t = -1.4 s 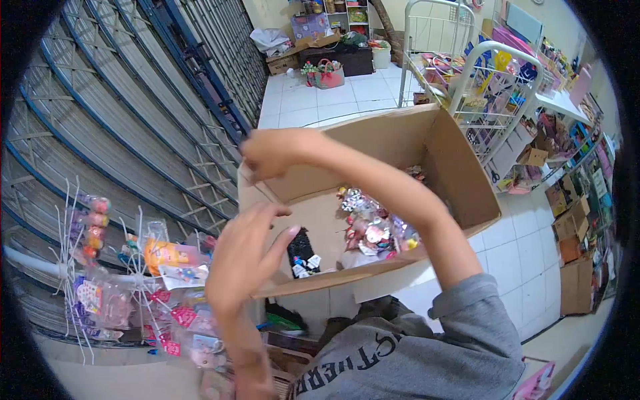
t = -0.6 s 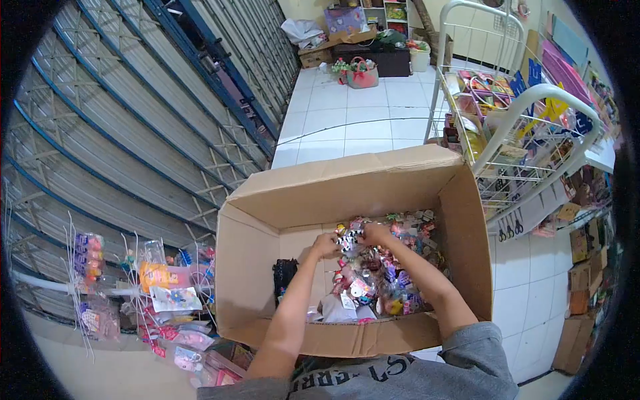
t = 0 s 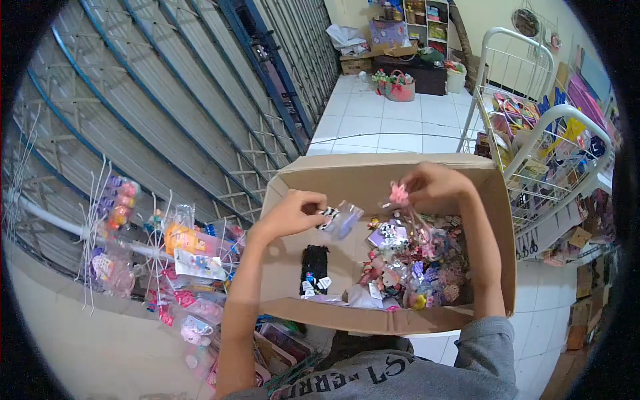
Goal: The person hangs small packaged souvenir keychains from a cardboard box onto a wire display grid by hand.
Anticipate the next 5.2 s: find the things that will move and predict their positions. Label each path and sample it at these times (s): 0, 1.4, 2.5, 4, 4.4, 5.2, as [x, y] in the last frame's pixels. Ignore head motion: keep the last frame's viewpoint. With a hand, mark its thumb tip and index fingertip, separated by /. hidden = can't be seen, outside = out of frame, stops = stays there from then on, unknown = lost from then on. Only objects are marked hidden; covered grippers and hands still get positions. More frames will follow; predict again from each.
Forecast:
cow-print packet with lavender round mirror: [340, 220] outside outside hidden hidden hidden
left hand: [326, 222]/[316, 217] outside unknown

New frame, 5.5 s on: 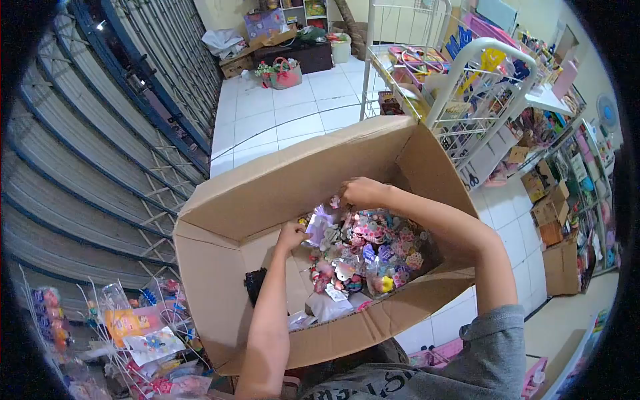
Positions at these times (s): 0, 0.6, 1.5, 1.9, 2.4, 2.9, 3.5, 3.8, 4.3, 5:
packaged purple plush keychain: [319, 226] [284, 210] [195, 348] [208, 382] outside outside outside outside outside outside
cow-print packet with pink round mirror: [341, 208] [338, 175] [352, 306] [261, 346] outside outside outside outside [224, 386] outside
left hand: [311, 234]/[307, 232] [267, 210]/[259, 212] [207, 361]/[204, 373] outside outside outside outside outside outside outside
right hand: [352, 207]/[346, 206] [350, 150]/[351, 133] [312, 260]/[282, 238] [239, 338]/[230, 333] outside/[205, 399] outside [211, 399]/[205, 398] [206, 399]/[201, 397] [194, 381]/[192, 380] outside

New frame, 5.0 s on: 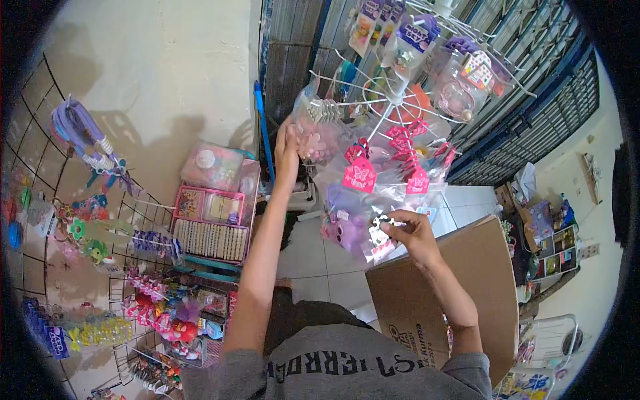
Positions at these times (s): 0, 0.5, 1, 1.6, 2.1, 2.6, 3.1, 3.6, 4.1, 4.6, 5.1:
packaged purple plush keychain: [350, 213] [357, 219] [366, 235] [368, 224] [352, 198] [350, 187] [359, 189] stops
cow-print packet with pink round mirror: [380, 238] [384, 246] [393, 261] [400, 249] [383, 222] [376, 216] [425, 220] [360, 207] hidden hidden hidden
white rotating wire display stand: [394, 98] [394, 99] [397, 97] [395, 100] [409, 104] stops
left hand: [289, 127]/[294, 118] [298, 113]/[303, 103] [332, 148]/[327, 127] [349, 158]/[364, 158] [360, 160]/[358, 156] [355, 153]/[350, 148] [362, 173]/[355, 164] [333, 213]/[319, 209] unknown
right hand: [382, 231]/[382, 221] [386, 234]/[384, 228] [398, 251]/[397, 246] [404, 235]/[403, 231] [387, 210]/[385, 209] [381, 203]/[378, 202] [438, 207]/[436, 202] [387, 164]/[383, 140] unknown

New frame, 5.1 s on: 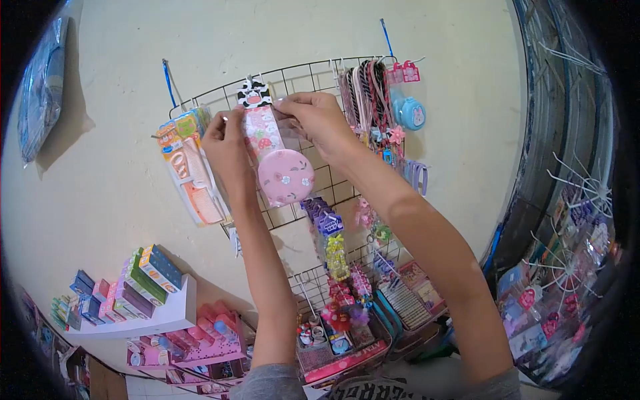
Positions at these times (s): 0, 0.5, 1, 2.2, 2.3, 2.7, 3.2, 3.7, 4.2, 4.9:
fluffy pink pom-pom keychain: hidden hidden hidden hidden outside hidden hidden [438, 349] [538, 214] [545, 205]
bead packet with polka-dot header: hidden hidden hidden hidden hidden hidden hidden [556, 375] [583, 303] [580, 296]
left hand: [238, 107]/[245, 122] [286, 168]/[253, 165] unknown
right hand: [279, 105]/[276, 109] [496, 336]/[500, 315] unknown

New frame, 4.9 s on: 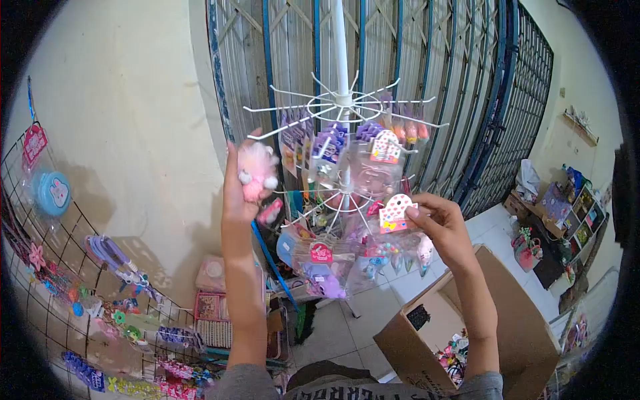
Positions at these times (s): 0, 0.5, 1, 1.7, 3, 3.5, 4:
fluffy pink pom-pom keychain: [257, 173] [286, 212] [285, 184] [335, 211] [322, 229] [308, 197] [315, 201]
bead packet with polka-dot header: [394, 230] [400, 228] [368, 189] [405, 237] [387, 221] [367, 186] [399, 177]
left hand: [230, 142]/[259, 131] [268, 188]/[270, 160] [272, 155]/[266, 132] [335, 196]/[326, 155] [343, 231]/[329, 188] [302, 170]/[301, 141] [310, 175]/[308, 149]
right hand: [410, 213]/[401, 205] [417, 207]/[415, 173] [389, 175]/[385, 148] [418, 217]/[412, 196] [397, 200]/[406, 142] [381, 168]/[382, 147] [408, 158]/[399, 145]

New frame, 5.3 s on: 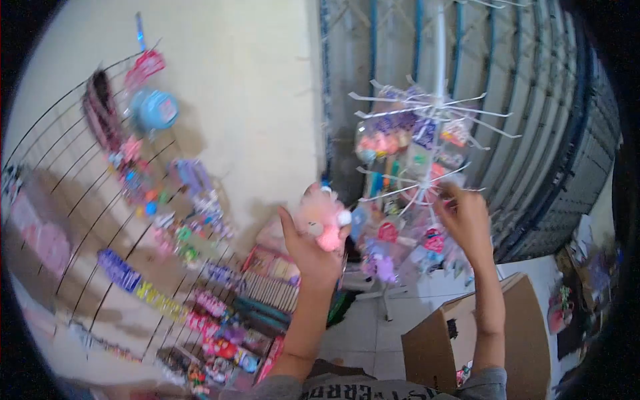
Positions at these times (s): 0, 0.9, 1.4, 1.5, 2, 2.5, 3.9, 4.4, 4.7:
fluffy pink pom-pom keychain: [323, 220] [227, 388] [239, 372] [242, 371] [258, 376] [245, 367] [229, 343] hidden hidden
left hand: [280, 206]/[318, 186] [216, 385]/[221, 371] [235, 378]/[239, 367] [240, 376]/[245, 366] [259, 382]/[258, 369] [247, 374]/[245, 363] [231, 347]/[232, 340] [327, 344]/[315, 337] [525, 325]/[528, 315]
right hand: [435, 205]/[443, 187] [227, 359]/[216, 340] [219, 333]/[216, 317] [223, 333]/[220, 317] [236, 344]/[230, 333] [219, 336]/[215, 327] [223, 329]/[224, 324] [423, 333]/[414, 323] [541, 356]/[535, 351]

